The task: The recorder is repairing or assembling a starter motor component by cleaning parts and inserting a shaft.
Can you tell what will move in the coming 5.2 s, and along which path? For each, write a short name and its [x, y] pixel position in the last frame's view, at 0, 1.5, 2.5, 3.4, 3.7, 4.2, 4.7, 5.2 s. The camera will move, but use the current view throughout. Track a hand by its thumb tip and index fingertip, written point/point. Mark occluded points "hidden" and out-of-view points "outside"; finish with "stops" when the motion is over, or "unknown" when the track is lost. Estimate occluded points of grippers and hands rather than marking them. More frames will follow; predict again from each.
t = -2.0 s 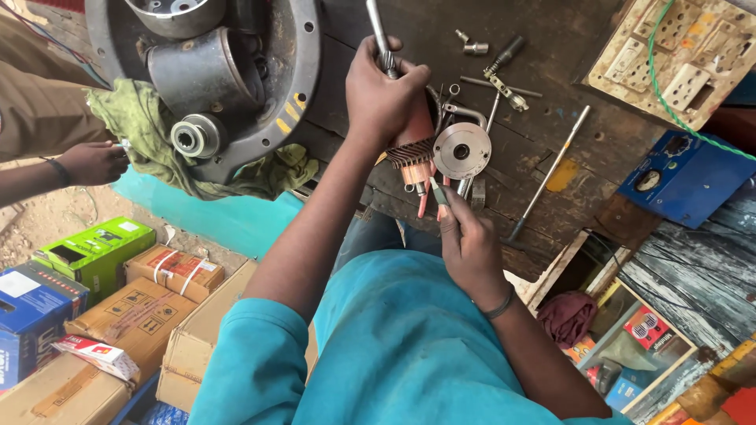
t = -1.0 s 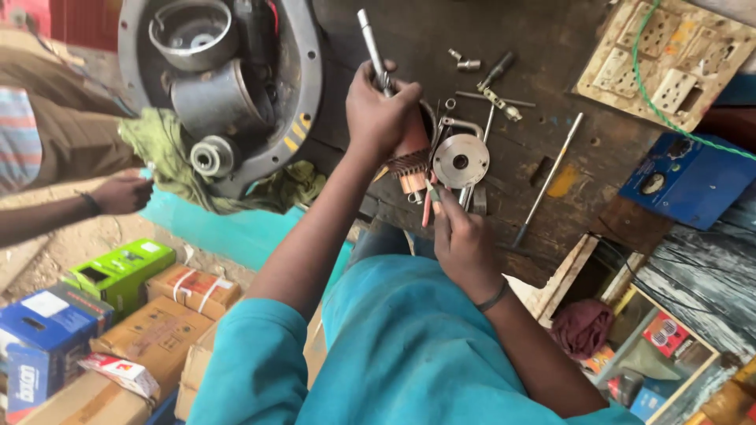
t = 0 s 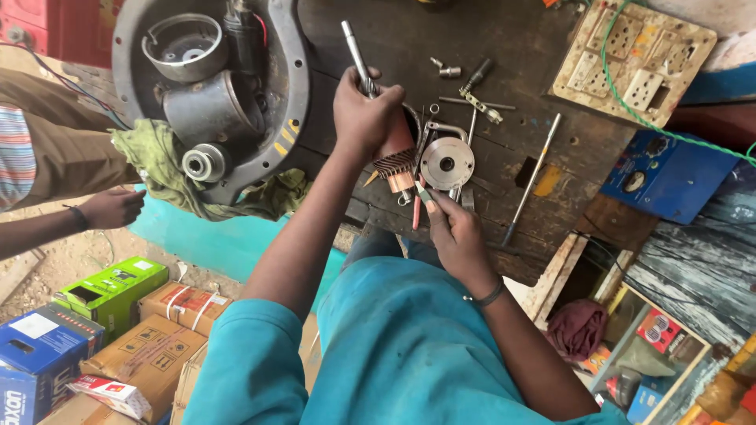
red motor armature with steel shaft and copper commutator: [391, 132] [390, 134] [393, 135] [378, 135] [377, 134] [375, 127] stops
green-handled scraping blade: [425, 197] [420, 188] [419, 224] [428, 200] [428, 201] [412, 214] [402, 210] [400, 205]
left hand: [397, 90]/[376, 79] [397, 94]/[374, 85] [398, 90]/[376, 81] [385, 93]/[366, 83] [382, 87]/[363, 85] [384, 92]/[365, 79] [390, 91]/[366, 81] [389, 83]/[367, 75]
right hand: [429, 206]/[423, 191] [424, 194]/[418, 182] [417, 198]/[413, 198] [400, 203]/[405, 199] [399, 204]/[407, 202] [411, 212]/[403, 204] [399, 218]/[400, 210] [397, 214]/[403, 211]

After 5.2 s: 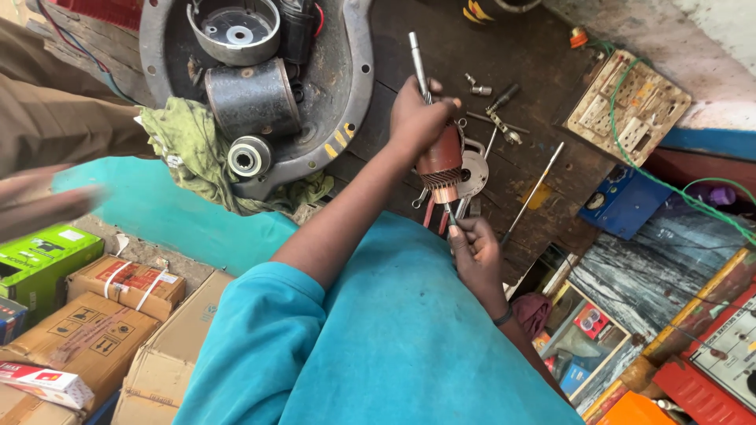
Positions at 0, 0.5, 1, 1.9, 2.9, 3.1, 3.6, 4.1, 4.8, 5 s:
red motor armature with steel shaft and copper commutator: [437, 142] [441, 149] [447, 159] [449, 154] [441, 159] [441, 157] [442, 157] [448, 149] stops
green-handled scraping blade: [452, 221] [452, 214] [462, 226] [470, 230] [460, 235] [460, 227] [458, 223] [468, 233] [473, 223] [470, 220]
left hand: [459, 104]/[436, 91] [455, 99]/[432, 99] [461, 107]/[438, 107] [459, 95]/[438, 106] [451, 107]/[436, 101] [451, 105]/[436, 100] [453, 106]/[438, 101] [458, 91]/[440, 87] [458, 98]/[442, 98] [458, 96]/[443, 98]
right hand: [452, 230]/[452, 226] [453, 221]/[460, 229] [461, 233]/[466, 241] [473, 234]/[477, 243] [462, 232]/[468, 240] [461, 231]/[467, 237] [458, 223]/[464, 227] [468, 235]/[474, 225] [476, 225]/[482, 232] [473, 222]/[479, 231]

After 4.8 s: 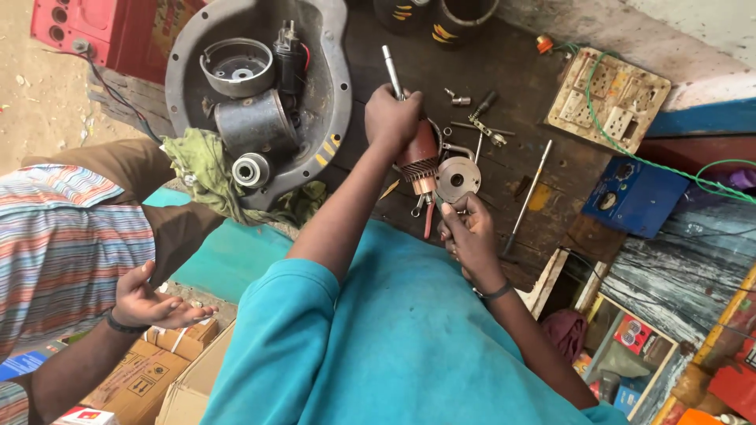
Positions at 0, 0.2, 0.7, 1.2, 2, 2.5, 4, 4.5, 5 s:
green-handled scraping blade: [442, 205] [439, 204] [435, 203] [434, 200] [432, 198] [432, 202] [463, 223] [452, 212] [448, 209]
left hand: [415, 94]/[404, 97] [415, 92]/[404, 98] [412, 96]/[403, 98] [415, 95]/[403, 98] [413, 93]/[397, 100] [413, 96]/[396, 102] [406, 85]/[389, 92] stops
right hand: [444, 206]/[452, 214] [442, 205]/[450, 214] [436, 199]/[444, 210] [436, 197]/[443, 208] [435, 194]/[440, 198] [432, 199]/[437, 196] [458, 227]/[458, 208] [449, 215]/[448, 193] [448, 214]/[446, 193]

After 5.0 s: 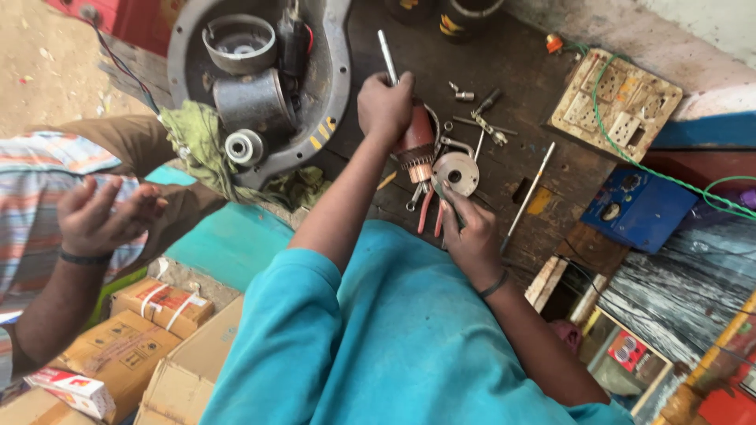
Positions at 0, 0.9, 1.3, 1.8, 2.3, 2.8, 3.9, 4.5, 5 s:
red motor armature with steel shaft and copper commutator: [411, 129] [416, 130] [412, 130] [409, 130] [405, 122] [404, 96] [410, 125] stops
green-handled scraping blade: [445, 199] [446, 196] [448, 200] [458, 196] [458, 204] [447, 204] [448, 192] [455, 199] [469, 202]
left hand: [408, 73]/[395, 81] [411, 78]/[397, 85] [409, 74]/[400, 89] [408, 77]/[399, 92] [404, 68]/[401, 84] [423, 78]/[383, 51] [424, 99]/[391, 72] stops
right hand: [445, 204]/[443, 183] [446, 196]/[443, 178] [447, 205]/[443, 187] [454, 195]/[456, 180] [454, 210]/[457, 189] [444, 205]/[448, 195] [443, 192]/[440, 174] [449, 197]/[449, 185] [477, 203]/[469, 193]

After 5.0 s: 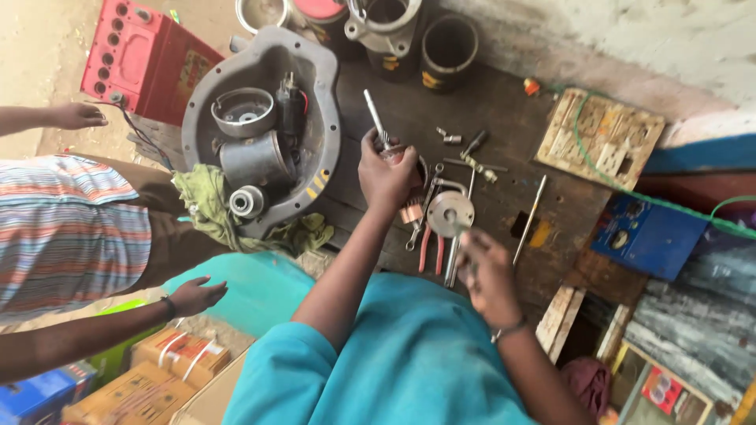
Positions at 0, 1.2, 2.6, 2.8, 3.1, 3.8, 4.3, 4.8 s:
green-handled scraping blade: [459, 242] [451, 214] [421, 234] [421, 233] [420, 232] [422, 235] [420, 231] [421, 225]
left hand: [412, 150]/[378, 131] [410, 146]/[393, 138] [405, 143]/[376, 141] stops
right hand: [467, 242]/[459, 233] [428, 226]/[434, 216] [422, 244]/[423, 240] [421, 244]/[424, 241] [420, 243]/[424, 239] [421, 243]/[430, 244] [417, 232]/[428, 234] [416, 232]/[429, 233]

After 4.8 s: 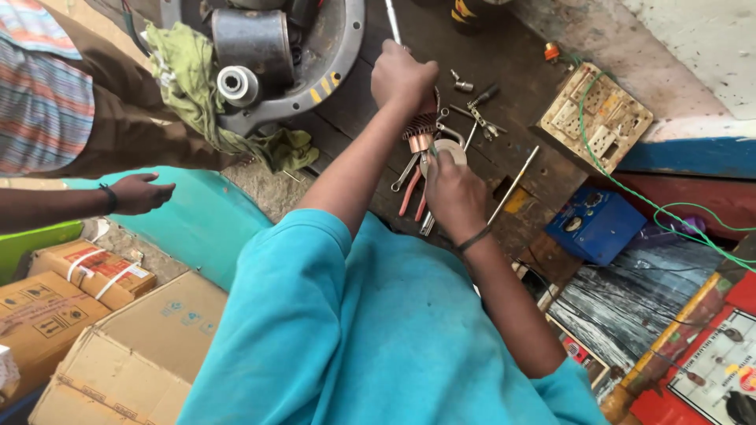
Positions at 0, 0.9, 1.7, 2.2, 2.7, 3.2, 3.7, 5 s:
green-handled scraping blade: [433, 153] [441, 162] [438, 154] [436, 160] [445, 193] [442, 165] stops
right hand: [429, 160]/[439, 164] [444, 166]/[446, 171] [436, 155]/[444, 168] [438, 164]/[442, 166] [443, 191]/[458, 200] [446, 169]/[442, 170] [446, 165]/[435, 169] [446, 165]/[431, 169]

